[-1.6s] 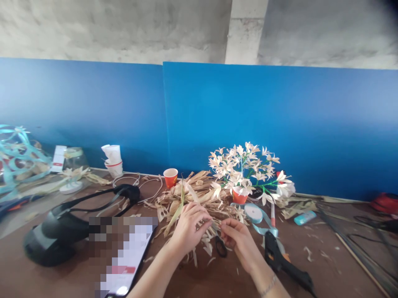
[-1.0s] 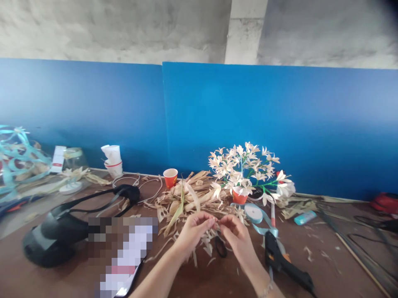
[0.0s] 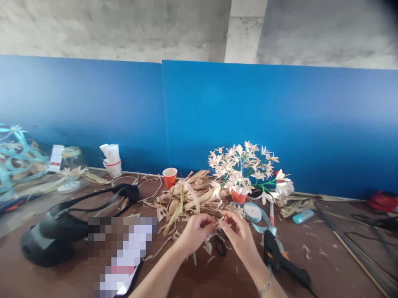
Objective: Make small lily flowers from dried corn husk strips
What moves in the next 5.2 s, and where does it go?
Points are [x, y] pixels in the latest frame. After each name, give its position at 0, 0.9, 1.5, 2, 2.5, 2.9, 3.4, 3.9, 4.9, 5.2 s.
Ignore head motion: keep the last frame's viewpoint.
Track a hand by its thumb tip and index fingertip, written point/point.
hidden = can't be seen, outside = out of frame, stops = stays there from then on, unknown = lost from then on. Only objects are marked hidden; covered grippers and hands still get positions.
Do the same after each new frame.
black hot glue gun: [275, 254] [275, 254] [275, 254] [274, 252] [263, 230] [287, 235] [264, 242] [255, 240] [238, 235] [237, 236]
small corn husk flower on a thin stem: [219, 220] [220, 223] [222, 223] [219, 216] [216, 212] [218, 215] [226, 218] [219, 211] stops
light blue ribbon spool: [252, 211] [252, 211] [252, 211] [252, 211] [245, 216] stops
left hand: [217, 225]/[217, 228] [221, 227]/[221, 230] [218, 226]/[219, 230] [217, 222]/[215, 226] [213, 218]/[212, 224] [216, 220]/[214, 225] [224, 229]/[222, 232] [217, 219]/[215, 224] stops
right hand: [223, 221]/[221, 216] [221, 221]/[221, 230] [228, 220]/[229, 221] [289, 267]/[280, 252] [265, 237]/[262, 231] [275, 238]/[275, 242] [258, 249]/[258, 246] unknown

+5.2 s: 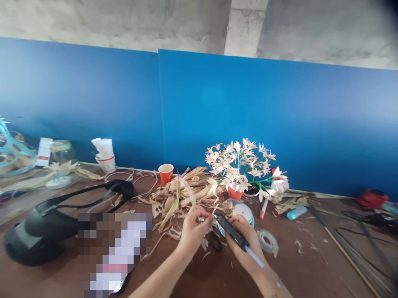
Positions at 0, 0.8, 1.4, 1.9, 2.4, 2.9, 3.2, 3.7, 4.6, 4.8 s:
black hot glue gun: [233, 233] [234, 232] [244, 238] [270, 249] stops
small corn husk flower on a thin stem: [215, 209] [215, 210] [211, 208] [199, 197] [196, 195] [196, 196] [201, 200] [206, 206] stops
small corn husk petal: hidden hidden hidden hidden hidden hidden [210, 220] [209, 205] stops
left hand: [212, 217]/[211, 219] [211, 216]/[212, 220] [206, 214]/[207, 216] [199, 203]/[199, 206] [197, 202]/[196, 202] [198, 203]/[197, 204] [202, 205]/[200, 209] [208, 210]/[204, 213] stops
right hand: [229, 232]/[227, 233] [229, 231]/[228, 231] [250, 240]/[247, 238] [278, 264]/[275, 248] [217, 239]/[213, 244] [208, 242]/[204, 243] [210, 222]/[211, 223] [210, 206]/[210, 208] [210, 206]/[211, 207] [217, 202]/[214, 199]

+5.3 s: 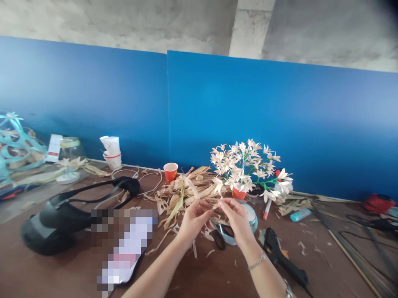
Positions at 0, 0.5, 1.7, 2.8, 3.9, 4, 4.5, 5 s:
black hot glue gun: [274, 251] [274, 251] [274, 251] [274, 251] [253, 233] [240, 226] [233, 229] [230, 230]
right hand: [219, 202]/[219, 204] [219, 201]/[218, 205] [216, 197]/[218, 205] [216, 196]/[220, 205] [253, 239]/[248, 230] [238, 229]/[236, 228] [231, 232]/[231, 233] [230, 234]/[231, 234]

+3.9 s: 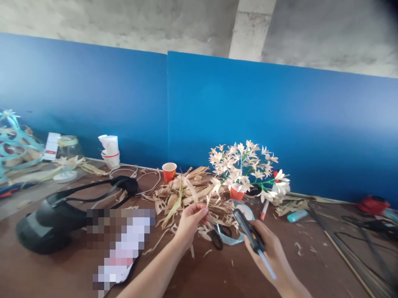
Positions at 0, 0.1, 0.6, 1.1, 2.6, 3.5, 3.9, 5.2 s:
black hot glue gun: [250, 233] [237, 226] [230, 228] [227, 229] [226, 230] [227, 230] [226, 230] [268, 238]
small corn husk flower on a thin stem: [208, 202] [209, 202] [210, 204] [212, 205] [212, 206] [212, 205] [212, 205] [200, 196]
left hand: [210, 208]/[206, 211] [210, 208]/[206, 212] [212, 209]/[208, 212] [213, 212]/[210, 215] [214, 212]/[210, 216] [214, 212]/[210, 215] [214, 212]/[211, 216] [201, 201]/[199, 204]
right hand: [250, 238]/[244, 230] [235, 229]/[233, 228] [228, 232]/[228, 232] [227, 233]/[228, 234] [228, 232]/[228, 235] [227, 232]/[228, 235] [227, 232]/[228, 235] [277, 254]/[274, 235]

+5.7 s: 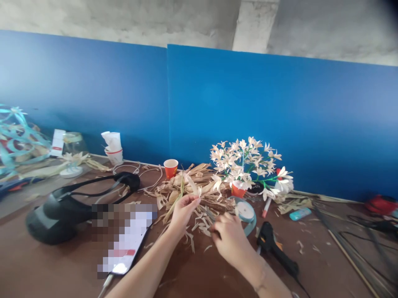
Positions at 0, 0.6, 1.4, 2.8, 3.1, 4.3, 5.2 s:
small corn husk flower on a thin stem: [200, 193] [206, 198] [211, 210] [211, 213] [212, 213] [213, 209] [215, 206]
left hand: [202, 198]/[199, 201] [207, 203]/[205, 206] [208, 212]/[209, 213] [207, 215]/[210, 215] [207, 214]/[210, 215] [207, 212]/[209, 214] [211, 212]/[210, 214]
right hand: [217, 231]/[212, 234] [218, 213]/[216, 213] [221, 212]/[220, 215] [221, 212]/[221, 216] [220, 213]/[221, 217] [219, 211]/[219, 215] [221, 209]/[218, 211]

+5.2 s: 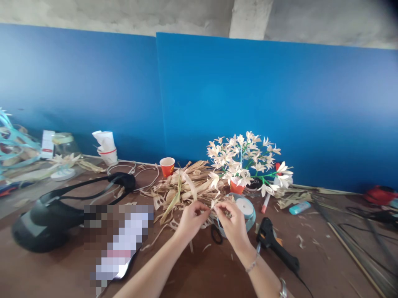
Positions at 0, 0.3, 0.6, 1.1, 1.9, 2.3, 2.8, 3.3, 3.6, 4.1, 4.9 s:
small corn husk flower on a thin stem: [213, 204] [213, 204] [213, 204] [214, 204] [214, 205] [214, 205] [209, 198] [216, 203] [217, 209] [218, 210] [201, 190]
left hand: [209, 211]/[209, 212] [210, 211]/[210, 213] [211, 211]/[211, 214] [212, 211]/[211, 214] [212, 212]/[211, 214] [212, 212]/[210, 213] [209, 204]/[206, 209] [213, 212]/[211, 215] [214, 214]/[212, 217] [215, 215]/[213, 219] [200, 198]/[200, 202]
right hand: [219, 207]/[216, 210] [219, 208]/[217, 209] [220, 207]/[217, 210] [219, 209]/[218, 213] [219, 210]/[218, 213] [219, 211]/[218, 210] [265, 233]/[264, 224] [230, 216]/[225, 207] [217, 214]/[216, 212] [217, 212]/[218, 214] [214, 216]/[210, 219]

